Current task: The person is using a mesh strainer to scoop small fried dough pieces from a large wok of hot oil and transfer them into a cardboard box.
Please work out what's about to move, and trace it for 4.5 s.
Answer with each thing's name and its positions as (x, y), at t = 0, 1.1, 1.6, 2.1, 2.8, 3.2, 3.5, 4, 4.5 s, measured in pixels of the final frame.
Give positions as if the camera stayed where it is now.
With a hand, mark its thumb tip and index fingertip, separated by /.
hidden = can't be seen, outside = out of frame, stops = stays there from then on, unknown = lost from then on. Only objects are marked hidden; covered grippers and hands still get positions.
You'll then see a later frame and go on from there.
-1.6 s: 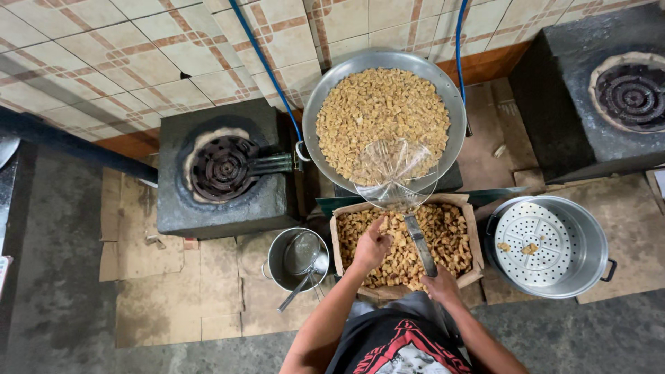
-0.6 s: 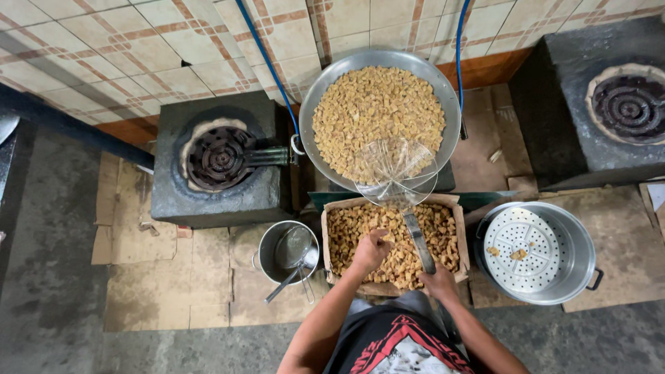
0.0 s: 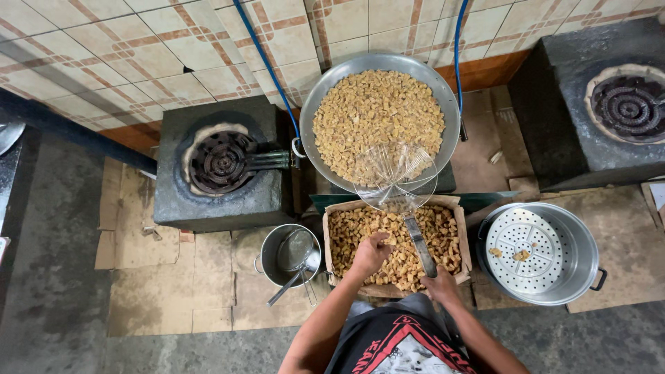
left hand: (391, 247)/(387, 236) (392, 250)/(388, 238) (389, 250)/(388, 243) (389, 244)/(384, 236) (389, 242)/(389, 233) (380, 239)/(378, 236) (381, 235)/(380, 232) (383, 245)/(381, 239) (382, 243)/(380, 238)

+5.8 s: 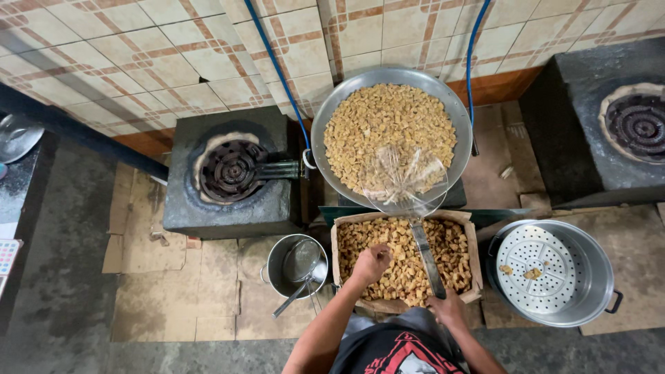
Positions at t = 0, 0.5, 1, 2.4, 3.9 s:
long-handled wire mesh strainer: (406, 192) (403, 191) (402, 166) (404, 195) (395, 184)
left hand: (390, 256)/(387, 250) (393, 257)/(389, 251) (392, 252)/(389, 246) (388, 247)/(383, 240) (379, 245)/(376, 235)
right hand: (426, 295)/(432, 299) (429, 300)/(440, 297) (428, 279)/(432, 284) (428, 293)/(436, 292) (420, 287)/(425, 284)

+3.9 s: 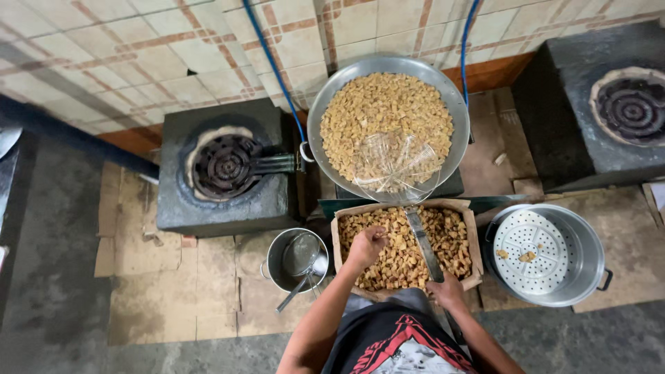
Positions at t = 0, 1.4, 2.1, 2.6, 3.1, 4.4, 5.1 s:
long-handled wire mesh strainer: (399, 179) (394, 167) (401, 167) (406, 165) (408, 167) (416, 169) (409, 164)
left hand: (386, 241)/(382, 231) (384, 233)/(383, 223) (380, 227)/(383, 219) (379, 231)/(387, 220) (379, 237)/(386, 223) (388, 240)/(386, 230) (384, 236)/(376, 239)
right hand: (426, 282)/(430, 278) (427, 265)/(442, 253) (433, 275)/(440, 272) (429, 276)/(438, 275) (436, 278)/(448, 270) (437, 278)/(441, 279) (433, 276)/(440, 275)

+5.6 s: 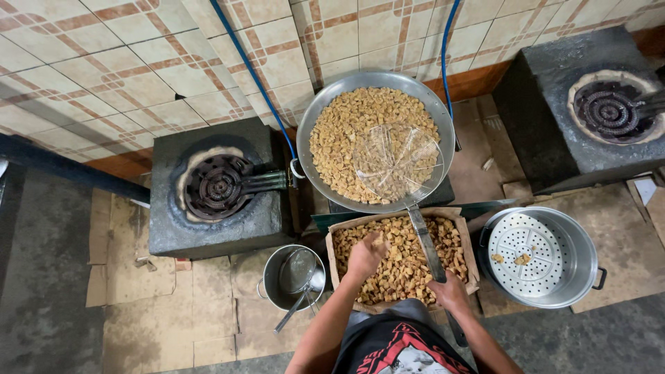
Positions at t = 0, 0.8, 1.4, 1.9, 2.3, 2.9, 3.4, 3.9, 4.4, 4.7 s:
long-handled wire mesh strainer: (399, 172) (397, 174) (399, 176) (395, 181) (394, 180) (396, 178) (386, 187) (390, 184) (399, 183) (404, 178)
left hand: (387, 248)/(384, 242) (394, 249)/(384, 232) (379, 241)/(382, 233) (382, 246)/(374, 240) (385, 256)/(373, 236) (384, 252)/(382, 249) (379, 241)/(377, 240) (385, 252)/(380, 248) (374, 230)/(390, 251) (393, 247)/(386, 247)

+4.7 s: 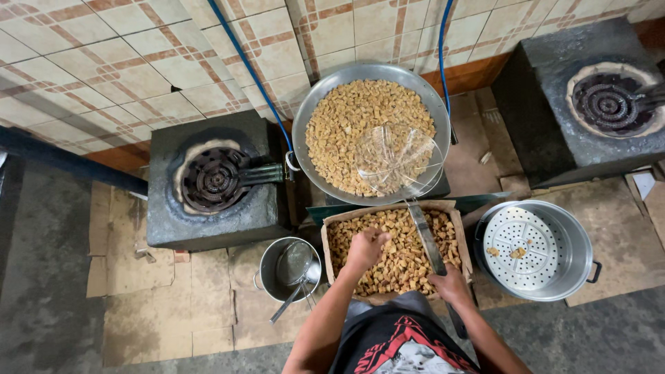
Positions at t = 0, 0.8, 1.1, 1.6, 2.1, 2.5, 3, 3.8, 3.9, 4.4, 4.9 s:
long-handled wire mesh strainer: (400, 170) (394, 175) (377, 170) (396, 174) (374, 177) (391, 181) (385, 181) (380, 181) (390, 182) (376, 178) (392, 178)
left hand: (387, 240)/(380, 240) (381, 241)/(378, 233) (372, 236)/(369, 230) (377, 244)/(370, 231) (372, 238)/(370, 240) (377, 238)/(371, 224) (383, 243)/(378, 243) (384, 243)/(382, 234) (380, 243)/(387, 230) (386, 241)/(378, 233) (381, 243)/(378, 239)
right hand: (430, 276)/(438, 273) (426, 274)/(433, 269) (416, 278)/(426, 275) (425, 280)/(430, 278) (410, 281)/(418, 280) (419, 283)/(425, 282) (418, 281)/(426, 276) (415, 281)/(420, 279) (419, 280)/(426, 277) (414, 282)/(423, 280) (421, 283)/(430, 278)

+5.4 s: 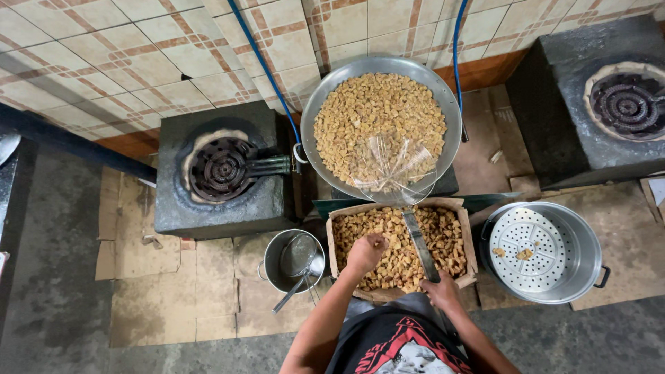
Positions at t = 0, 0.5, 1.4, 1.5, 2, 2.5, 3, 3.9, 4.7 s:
long-handled wire mesh strainer: (395, 180) (400, 188) (408, 184) (409, 186) (409, 184) (404, 188) (393, 184) stops
left hand: (388, 243)/(384, 242) (385, 232)/(383, 231) (397, 249)/(393, 238) (399, 251)/(393, 241) (398, 252)/(390, 245) (404, 256)/(398, 246) (386, 248)/(381, 240) (359, 241)/(357, 234) (385, 240)/(383, 232)
right hand: (419, 281)/(429, 279) (421, 280)/(432, 276) (431, 275)/(440, 271) (431, 274)/(438, 273) (434, 276)/(441, 272) (436, 279)/(443, 277) (419, 277)/(425, 277) (401, 281)/(410, 280) (425, 276)/(434, 273)

